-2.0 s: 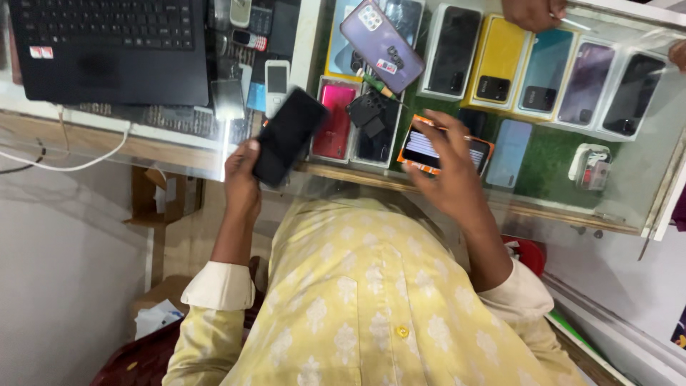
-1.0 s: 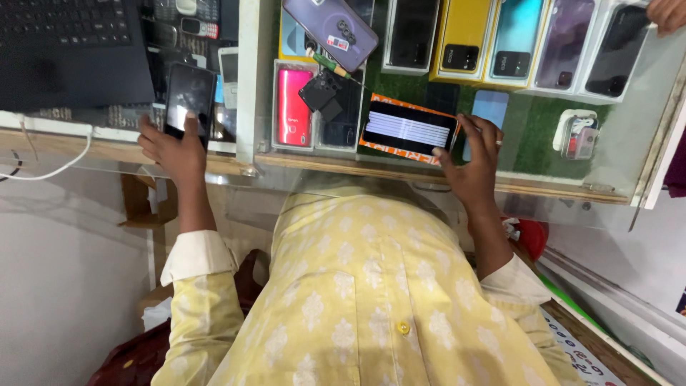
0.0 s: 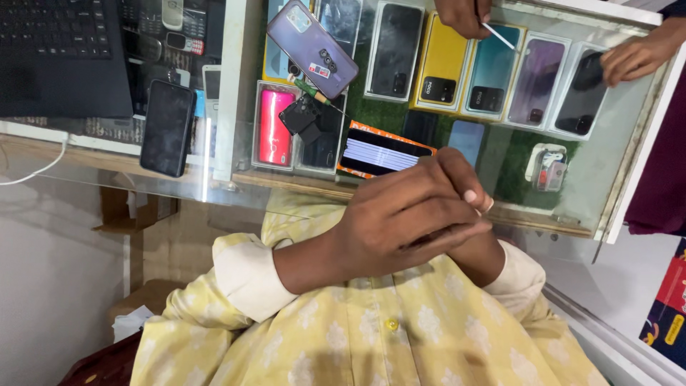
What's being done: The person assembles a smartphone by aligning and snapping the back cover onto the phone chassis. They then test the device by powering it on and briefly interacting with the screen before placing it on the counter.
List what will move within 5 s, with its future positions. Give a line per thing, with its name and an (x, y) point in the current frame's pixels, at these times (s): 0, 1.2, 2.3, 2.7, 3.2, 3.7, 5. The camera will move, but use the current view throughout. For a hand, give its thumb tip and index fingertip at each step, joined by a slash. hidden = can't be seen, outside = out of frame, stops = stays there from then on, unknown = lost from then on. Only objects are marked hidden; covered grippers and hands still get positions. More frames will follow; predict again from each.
small green screwdriver: (313, 92) (313, 92) (390, 179) (391, 208) (397, 212) (401, 216) (372, 208)
left hand: (480, 231)/(471, 210) (341, 180)/(339, 174) (395, 186)/(387, 185) (398, 214)/(396, 216) (402, 217)/(398, 225) (401, 216)/(388, 248) (382, 198)/(365, 212)
right hand: (455, 195)/(449, 192) (350, 123)/(354, 112) (433, 155)/(422, 160) (444, 173)/(425, 185) (448, 180)/(431, 187) (447, 187)/(431, 189) (489, 169)/(479, 167)

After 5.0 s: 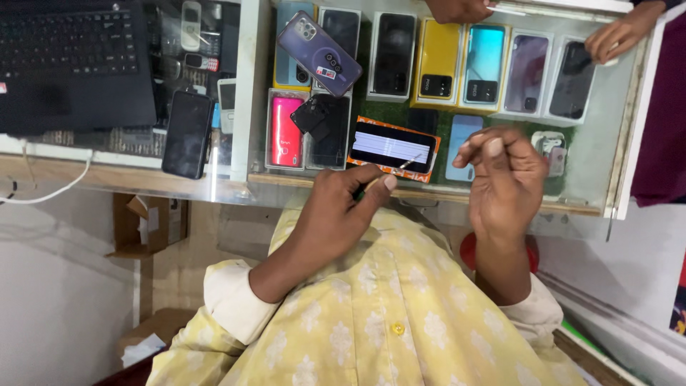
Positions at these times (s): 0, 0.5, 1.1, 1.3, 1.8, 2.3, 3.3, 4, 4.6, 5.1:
smartphone with striped screen: (392, 148) (392, 148) (392, 148) (392, 148) (392, 148) (392, 148) (390, 135) (385, 133) (404, 122) (412, 124)
small green screwdriver: (384, 179) (316, 147) (329, 127) (326, 123) (321, 115) (345, 118) (339, 110) stops
left hand: (392, 177)/(377, 195) (316, 148)/(320, 165) (330, 132)/(331, 126) (327, 129)/(327, 122) (326, 123)/(323, 116) (349, 127)/(348, 118) (346, 157)/(345, 149) (369, 144)/(377, 141) (367, 140)/(382, 137) (369, 145)/(387, 141)
right hand: (489, 145)/(479, 146) (417, 201)/(426, 202) (456, 268)/(430, 260) (456, 308)/(424, 298) (435, 213)/(495, 177) (450, 201)/(509, 167) (390, 179)/(407, 138) (411, 152)/(420, 129) unknown

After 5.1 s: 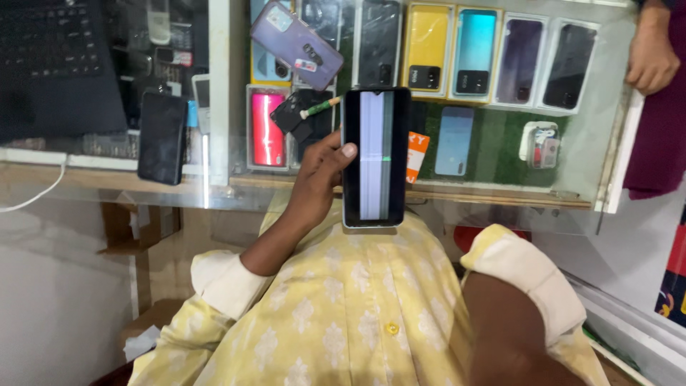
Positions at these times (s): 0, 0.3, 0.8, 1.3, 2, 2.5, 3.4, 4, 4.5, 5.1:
smartphone with striped screen: (375, 158) (381, 169) (389, 180) (385, 185) (391, 191) (393, 190) (401, 190) (391, 187) stops
light blue phone back cover: hidden hidden (362, 179) (362, 185) (372, 190) (371, 191) (379, 188) (371, 182) (372, 181) (379, 154)
left hand: (351, 146)/(371, 139) (360, 158)/(380, 150) (366, 151)/(395, 149) (362, 150)/(414, 164) (375, 165)/(411, 163) (381, 174)/(411, 159) (395, 175)/(416, 163) (389, 187)/(411, 180) (390, 186)/(402, 190) (383, 178)/(410, 190)
right hand: outside (455, 111)/(450, 86) (431, 121)/(426, 115) (425, 124)/(417, 117) (434, 127)/(425, 121) (439, 129)/(432, 123) (445, 124)/(442, 121) (420, 134)/(429, 120) (394, 132)/(393, 121) (424, 96)/(424, 95)

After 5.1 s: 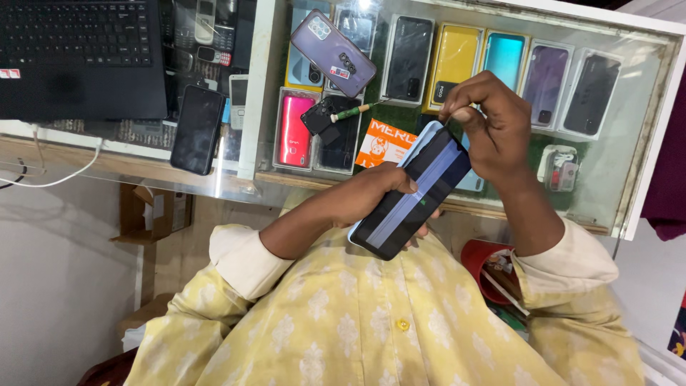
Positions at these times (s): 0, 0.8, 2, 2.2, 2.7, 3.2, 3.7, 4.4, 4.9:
smartphone with striped screen: (413, 193) (376, 175) (414, 187) (409, 184) (405, 181) (409, 184) (386, 137) (393, 172) (396, 180)
light blue phone back cover: (407, 161) (352, 158) (394, 166) (390, 166) (383, 168) (387, 171) (374, 125) (376, 166) (381, 176)
left hand: (409, 185)/(433, 199) (364, 170)/(400, 176) (398, 160)/(435, 177) (397, 155)/(433, 175) (389, 154)/(429, 172) (392, 154)/(433, 173) (348, 138)/(375, 128) (384, 146)/(416, 168) (388, 152)/(413, 172)
right hand: (456, 109)/(455, 108) (503, 151)/(494, 176) (470, 141)/(456, 129) (458, 132)/(447, 124) (449, 135)/(436, 126) (454, 138)/(449, 132) (325, 186)/(298, 136) (410, 123)/(409, 106) (426, 121)/(416, 121)

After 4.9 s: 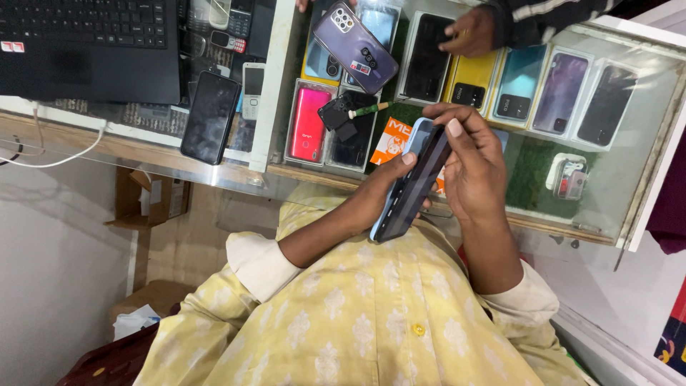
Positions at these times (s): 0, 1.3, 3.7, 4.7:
smartphone with striped screen: (415, 182) (434, 185) (410, 163) (398, 155)
light blue phone back cover: (400, 177) (410, 179) (393, 149) (381, 140)
left hand: (408, 153)/(429, 174) (432, 207)/(423, 154) (416, 196)/(398, 130) (401, 181)/(376, 128)
right hand: (453, 125)/(442, 124) (474, 142)/(454, 98) outside (511, 127)/(428, 109)

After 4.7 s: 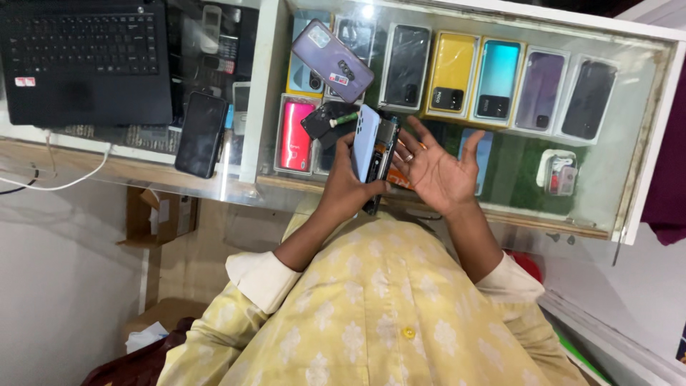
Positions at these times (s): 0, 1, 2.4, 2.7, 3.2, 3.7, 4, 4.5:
smartphone with striped screen: (383, 161) (360, 165) (389, 180) (387, 180) (404, 168) (387, 169) stops
light blue phone back cover: (366, 148) (339, 161) (393, 165) (395, 162) (412, 157) (400, 164) (402, 165) (408, 162)
left hand: (387, 186)/(360, 137) (355, 183)/(329, 141) (367, 142)/(394, 149) (364, 143)/(396, 152) (370, 170)/(358, 146) (372, 182)/(373, 134) (373, 180)/(374, 133) (377, 169)/(375, 131)
right hand: (486, 127)/(407, 115) (354, 169)/(351, 165) (390, 178)/(401, 139) (395, 201)/(403, 136) (420, 187)/(424, 130) (411, 196)/(409, 141) (410, 191)/(414, 144) (412, 189)/(422, 143)

